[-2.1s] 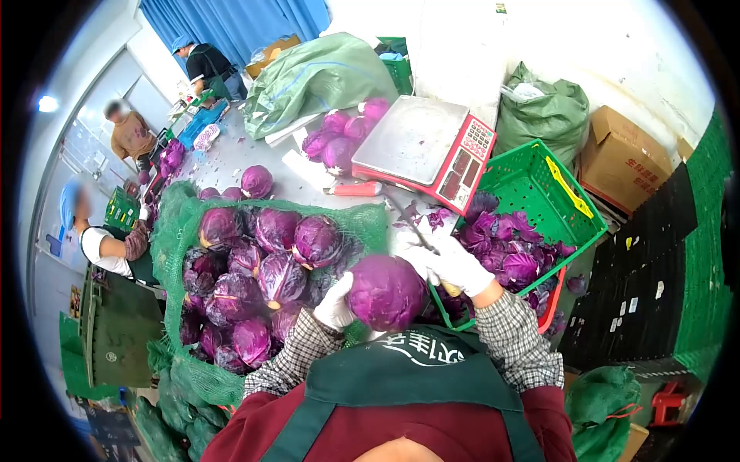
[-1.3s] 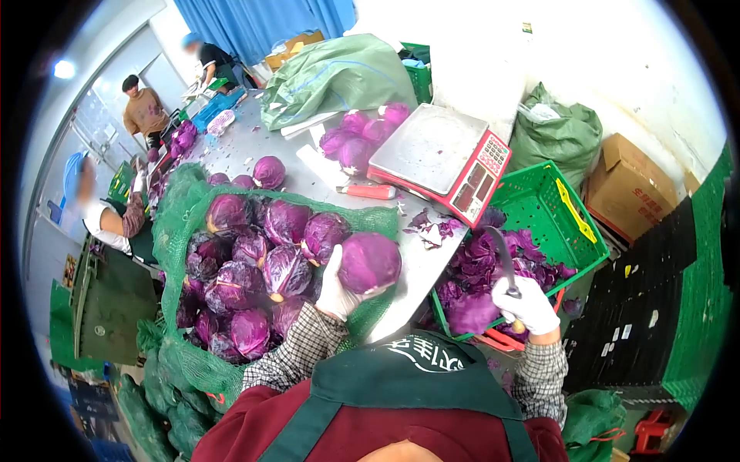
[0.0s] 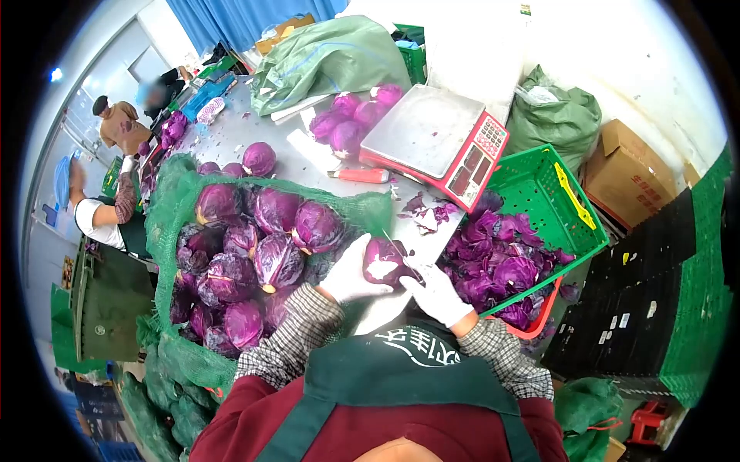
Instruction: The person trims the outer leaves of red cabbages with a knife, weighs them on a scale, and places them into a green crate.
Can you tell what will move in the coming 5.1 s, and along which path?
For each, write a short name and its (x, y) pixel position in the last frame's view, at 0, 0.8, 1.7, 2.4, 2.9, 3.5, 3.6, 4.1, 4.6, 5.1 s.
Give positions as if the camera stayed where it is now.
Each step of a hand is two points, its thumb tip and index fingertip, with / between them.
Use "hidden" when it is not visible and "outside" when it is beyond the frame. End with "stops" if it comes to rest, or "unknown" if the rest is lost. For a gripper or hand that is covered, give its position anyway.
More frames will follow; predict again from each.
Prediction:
red cabbage: (385, 262) (384, 255) (388, 263) (391, 264) (395, 270) (377, 273) (376, 275) (375, 276) (380, 268) (391, 276)
curved knife with wooden handle: (407, 263) (413, 265) (420, 263) (414, 257) (408, 250) (423, 271) (419, 274) (413, 272) (433, 289) (413, 257)
left hand: (392, 294)/(373, 234) (374, 282)/(389, 231) (374, 288)/(388, 242) (381, 290)/(389, 238) (383, 294)/(396, 239) (370, 303)/(373, 243) (367, 304)/(372, 244) (367, 303)/(375, 246) (380, 295)/(365, 240) (392, 302)/(379, 247)
right hand: (405, 279)/(407, 260) (424, 275)/(419, 265) (417, 267)/(418, 250) (412, 262)/(412, 248) (414, 269)/(409, 251) (425, 279)/(419, 287) (424, 286)/(419, 294) (419, 285)/(415, 289) (437, 298)/(427, 308) (406, 282)/(406, 247)

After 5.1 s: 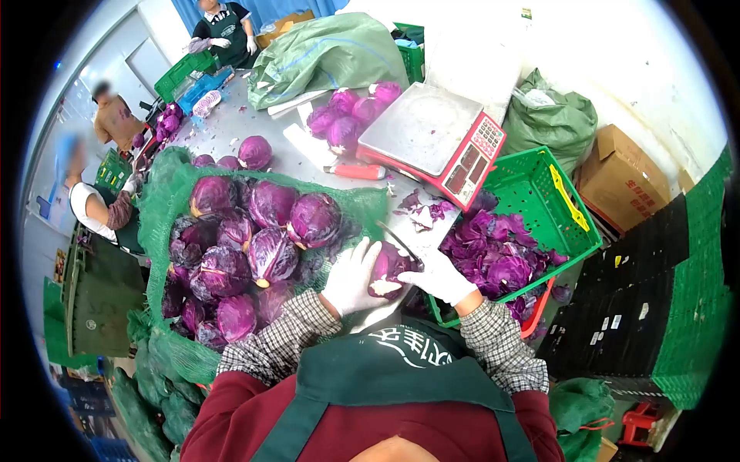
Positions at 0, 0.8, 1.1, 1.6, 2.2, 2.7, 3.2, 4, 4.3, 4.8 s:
red cabbage: (387, 271) (390, 269) (382, 263) (354, 245) (409, 124) (419, 114) (417, 115) (283, 129) (260, 147) (236, 139)
curved knife with wooden handle: (409, 253) (418, 249) (470, 255) (453, 272) (443, 270) (429, 223) (463, 239) (417, 221) stops
left hand: (387, 298)/(376, 243) (390, 295)/(381, 239) (384, 291)/(366, 234) (321, 235)/(352, 220) (415, 115)/(398, 98) (413, 105)/(389, 79) (423, 130)/(397, 87) (258, 121)/(273, 127) (244, 140)/(256, 157) (256, 146)/(257, 150)
right hand: (402, 278)/(402, 243) (407, 273)/(408, 256) (447, 271)/(453, 267) (438, 279)/(431, 273) (429, 289)/(426, 287) (428, 248)/(437, 230) (452, 265)/(460, 247) (413, 243)/(413, 234) (416, 249)/(417, 238) (417, 237)/(418, 232)

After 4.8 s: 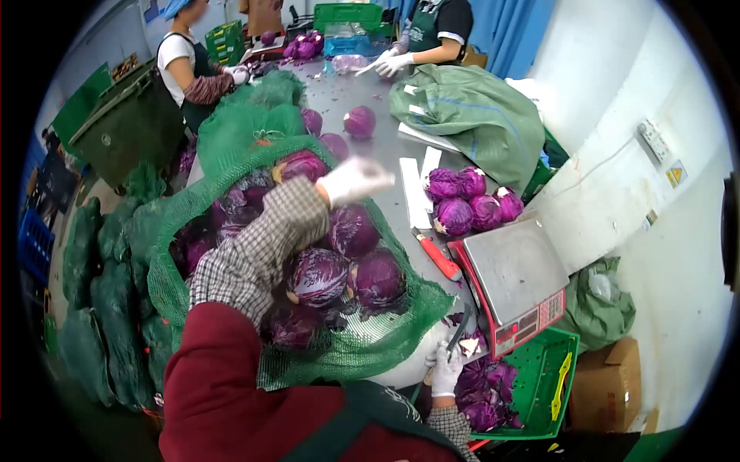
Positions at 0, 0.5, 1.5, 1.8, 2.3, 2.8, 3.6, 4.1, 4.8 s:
red cabbage: (377, 278) (409, 329) (430, 378) (441, 377) (416, 377) (410, 367) (415, 383) (424, 380) (429, 366)
curved knife with wooden handle: (454, 338) (436, 383) (446, 390) (468, 393) (442, 405) (429, 386) (435, 372) (443, 377) (473, 386)
left hand: (392, 185)/(385, 183) (421, 352)/(418, 316) (418, 398)/(432, 362) (438, 368)/(445, 353) (404, 400)/(424, 352) (401, 385)/(424, 348) (398, 405)/(429, 361) (407, 407)/(437, 362) (415, 396)/(432, 341)
right hand: (442, 349)/(445, 344) (424, 390)/(419, 380) (433, 396)/(435, 386) (441, 406)/(466, 386) (432, 418)/(438, 410) (427, 402)/(431, 395) (429, 387)/(436, 375) (432, 393)/(445, 381) (456, 400)/(463, 388)

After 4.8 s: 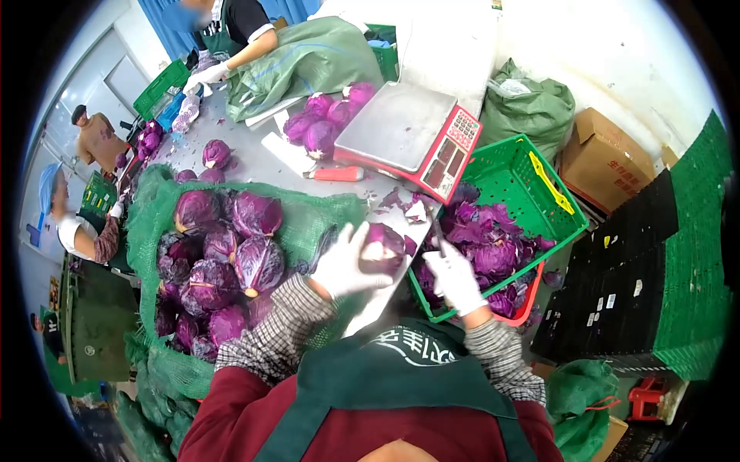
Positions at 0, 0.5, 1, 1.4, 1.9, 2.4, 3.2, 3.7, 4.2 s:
red cabbage: (380, 249) (389, 254) (367, 271) (351, 276) (359, 287) (366, 264) (376, 243) (352, 265) (371, 261)
curved knife with wooden handle: (437, 234) (403, 234) (433, 237) (502, 229) (472, 231) (399, 249) (394, 236) (400, 231) (458, 225)
purple cabbage leaf: hidden hidden (408, 255) (481, 243) hidden hidden hidden hidden hidden
left hand: (388, 282)/(362, 228) (398, 280)/(375, 226) (372, 301)/(344, 248) (360, 287)/(335, 252) (366, 315)/(340, 258) (355, 283)/(346, 268) (391, 266)/(358, 218) (361, 290)/(327, 245) (376, 287)/(349, 238)
right hand: (433, 257)/(434, 244) (406, 256)/(406, 232) (425, 246)/(423, 247) (481, 243)/(492, 231) (459, 249)/(467, 240) (391, 271)/(393, 247) (396, 258)/(399, 242) (399, 258)/(401, 247) (446, 253)/(462, 229)

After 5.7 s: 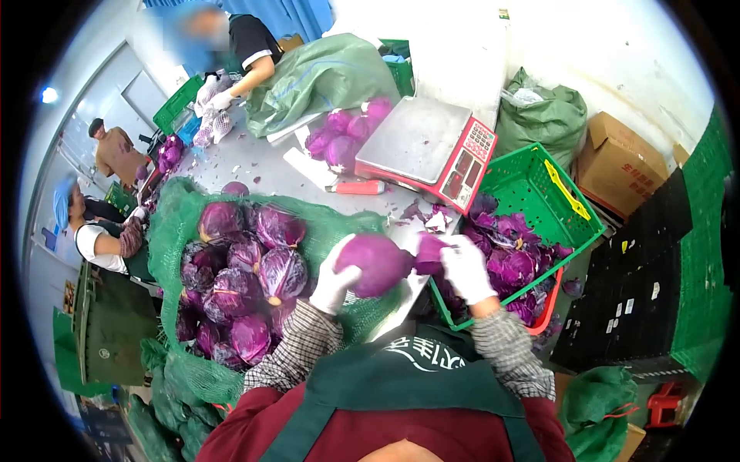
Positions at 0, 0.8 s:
red cabbage: (371, 264) (382, 216)
left hand: (356, 269)/(354, 236) (355, 206)/(368, 191)
right hand: (447, 253)/(444, 245) (429, 238)/(430, 237)

